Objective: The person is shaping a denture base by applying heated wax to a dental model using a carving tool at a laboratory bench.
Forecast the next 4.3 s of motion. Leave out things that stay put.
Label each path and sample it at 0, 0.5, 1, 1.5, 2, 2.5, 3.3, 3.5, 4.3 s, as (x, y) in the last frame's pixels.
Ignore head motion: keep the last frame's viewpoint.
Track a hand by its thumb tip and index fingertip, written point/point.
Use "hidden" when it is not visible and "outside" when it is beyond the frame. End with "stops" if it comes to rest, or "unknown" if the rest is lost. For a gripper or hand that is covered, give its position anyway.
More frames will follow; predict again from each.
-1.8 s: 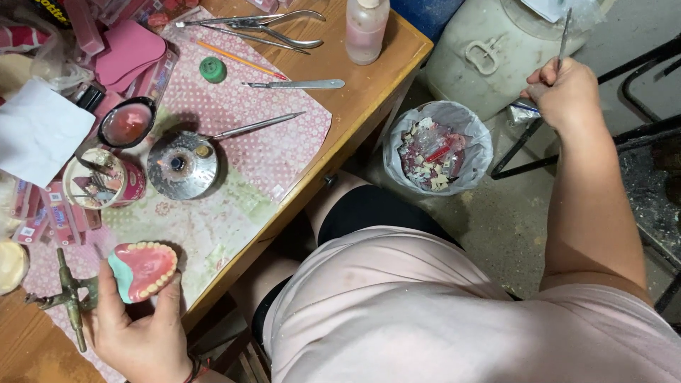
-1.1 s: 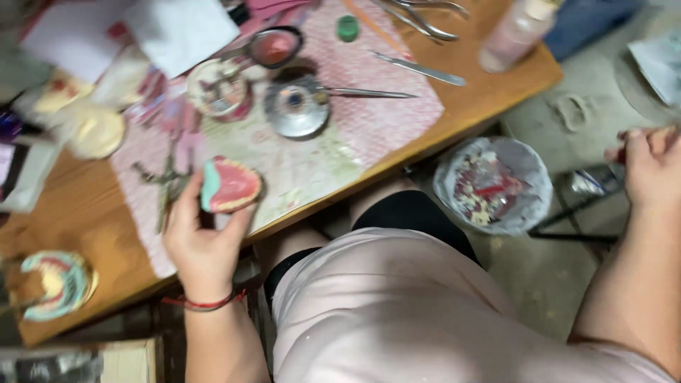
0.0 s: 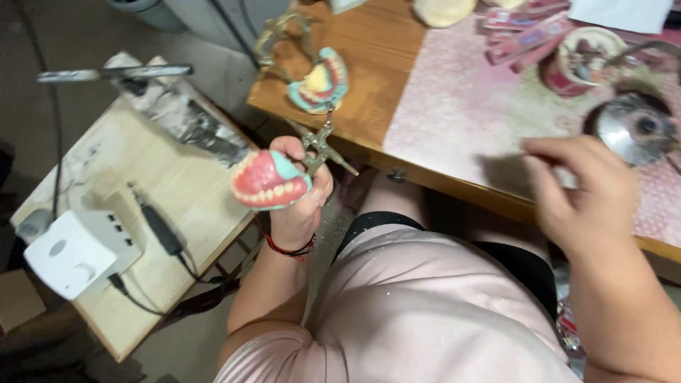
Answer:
upper denture model on articulator arm: (270, 180) (151, 248) (199, 212) (357, 132) (506, 143) (501, 168) (461, 164) (468, 166) (420, 130)
lower denture model on articulator base: (318, 83) (317, 77) (335, 102) (444, 223) (483, 243) (490, 251) (451, 203) (455, 200) (418, 171)
left hand: (323, 186)/(302, 161) (210, 218)/(192, 227) (243, 197)/(245, 196) (415, 156)/(401, 133) (536, 181)/(543, 155) (529, 183)/(541, 162) (480, 137)/(486, 130) (484, 136)/(495, 133) (451, 193)/(409, 100)
right hand: (537, 154)/(529, 143) (302, 26)/(298, 32) (337, 59)/(340, 63) (469, 149)/(449, 170) (575, 178)/(496, 169) (584, 176)/(497, 197) (489, 222)/(476, 171) (489, 211)/(478, 171) (465, 197)/(474, 152)

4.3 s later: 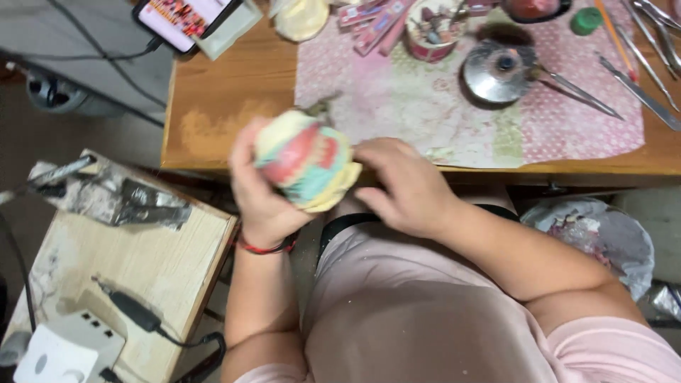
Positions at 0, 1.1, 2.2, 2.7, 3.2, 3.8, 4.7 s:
upper denture model on articulator arm: (287, 147) (391, 94) (383, 92) (385, 96) (390, 96) (374, 97) (376, 98)
lower denture model on articulator base: (320, 179) (404, 130) (391, 133) (394, 134) (399, 133) (387, 130) (396, 128)
translucent plastic bottle with metal nozzle: hidden outside (454, 122) (465, 115) (467, 114) outside hidden
left hand: (345, 191)/(263, 125) (412, 143)/(377, 62) (408, 145)/(370, 68) (409, 149)/(370, 71) (411, 156)/(376, 70) (383, 168)/(362, 73) (387, 169)/(366, 75)
right hand: (361, 189)/(357, 145) outside (440, 154)/(460, 96) (451, 141)/(471, 92) (455, 136)/(472, 95) outside (660, 87)/(671, 72)

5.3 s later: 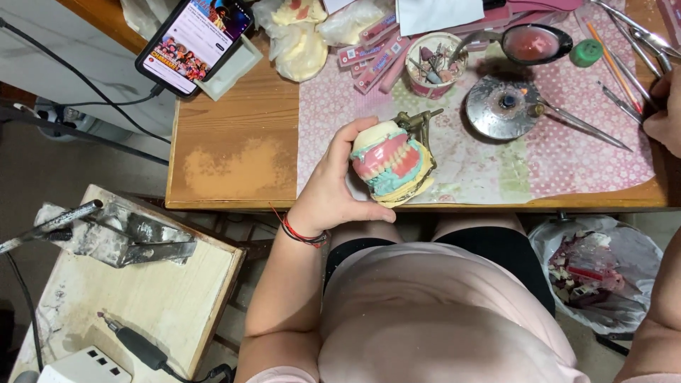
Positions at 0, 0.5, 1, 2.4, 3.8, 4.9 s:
metal wax carving tool: (624, 105) (586, 146) (502, 153) (488, 159) (480, 167) (479, 171)

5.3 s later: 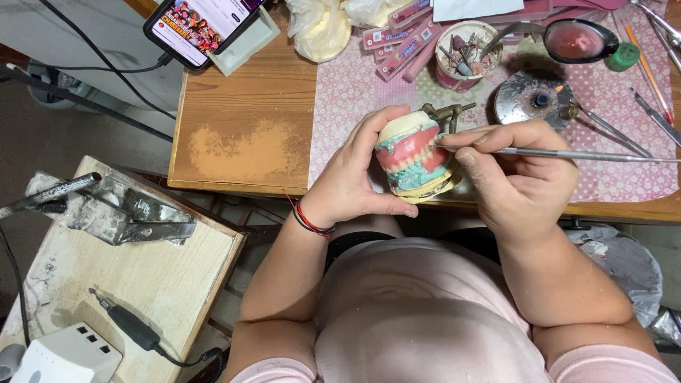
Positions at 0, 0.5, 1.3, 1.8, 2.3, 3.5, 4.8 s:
metal wax carving tool: (560, 154) (556, 157) (557, 163) (564, 147) (557, 159) (552, 176) (549, 190)
right hand: (463, 147)/(485, 148) (459, 150)/(473, 151) (462, 151)/(477, 151) (466, 148)/(487, 147) (458, 152)/(478, 152) (455, 159)/(470, 160) (452, 161)/(464, 166)

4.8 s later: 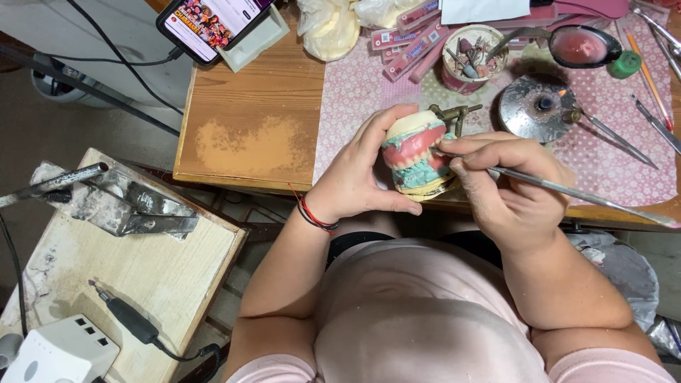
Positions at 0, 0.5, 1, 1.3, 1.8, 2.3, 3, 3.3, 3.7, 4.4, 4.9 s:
upper denture model on articulator arm: (414, 136) (414, 136) (413, 136) (413, 137) (413, 137) (412, 137) (414, 136) (416, 135) (435, 142) (422, 148) (413, 146)
lower denture model on articulator base: (424, 173) (423, 174) (423, 174) (423, 174) (423, 174) (430, 172) (433, 170) (434, 168) (452, 178) (446, 177) (435, 177)
metal wax carving tool: (555, 187) (554, 191) (547, 197) (551, 197) (559, 180) (638, 130) (675, 10) outside outside (593, 180) (560, 180)
left hand: (422, 212)/(411, 110) (422, 212)/(411, 110) (422, 212)/(412, 110) (422, 214)/(412, 110) (421, 212)/(411, 111) (419, 210)/(411, 111) (422, 209)/(411, 107) (422, 210)/(412, 105) (443, 214)/(436, 115) (442, 214)/(415, 122) (434, 214)/(403, 124)
right hand: (460, 157)/(471, 162) (460, 158)/(470, 164) (458, 156)/(463, 166) (460, 157)/(464, 168) (464, 154)/(478, 158) (547, 114)/(579, 118) (654, 21)/(672, 13) (673, 2)/(659, 7) (622, 91)/outside (504, 174)/(530, 173) (471, 168)/(499, 169)

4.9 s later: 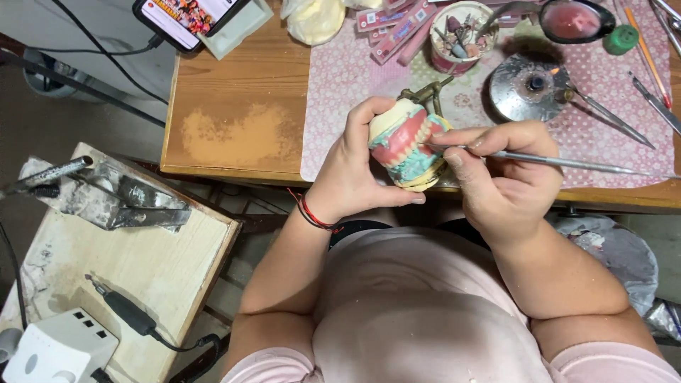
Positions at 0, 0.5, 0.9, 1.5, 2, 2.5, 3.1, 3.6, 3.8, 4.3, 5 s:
metal wax carving tool: (545, 160) (531, 162) (524, 156) (532, 158) (532, 155) (535, 164) (529, 173) (529, 170) (531, 169) (539, 150) (534, 157)
right hand: (454, 150)/(482, 150) (446, 145)/(471, 154) (445, 152)/(469, 152) (444, 145)/(470, 151) (445, 149)/(470, 148) (449, 150)/(470, 152) (443, 151)/(461, 158) (445, 150)/(464, 159) (445, 151)/(464, 157) (456, 144)/(478, 146) (446, 147)/(467, 149)

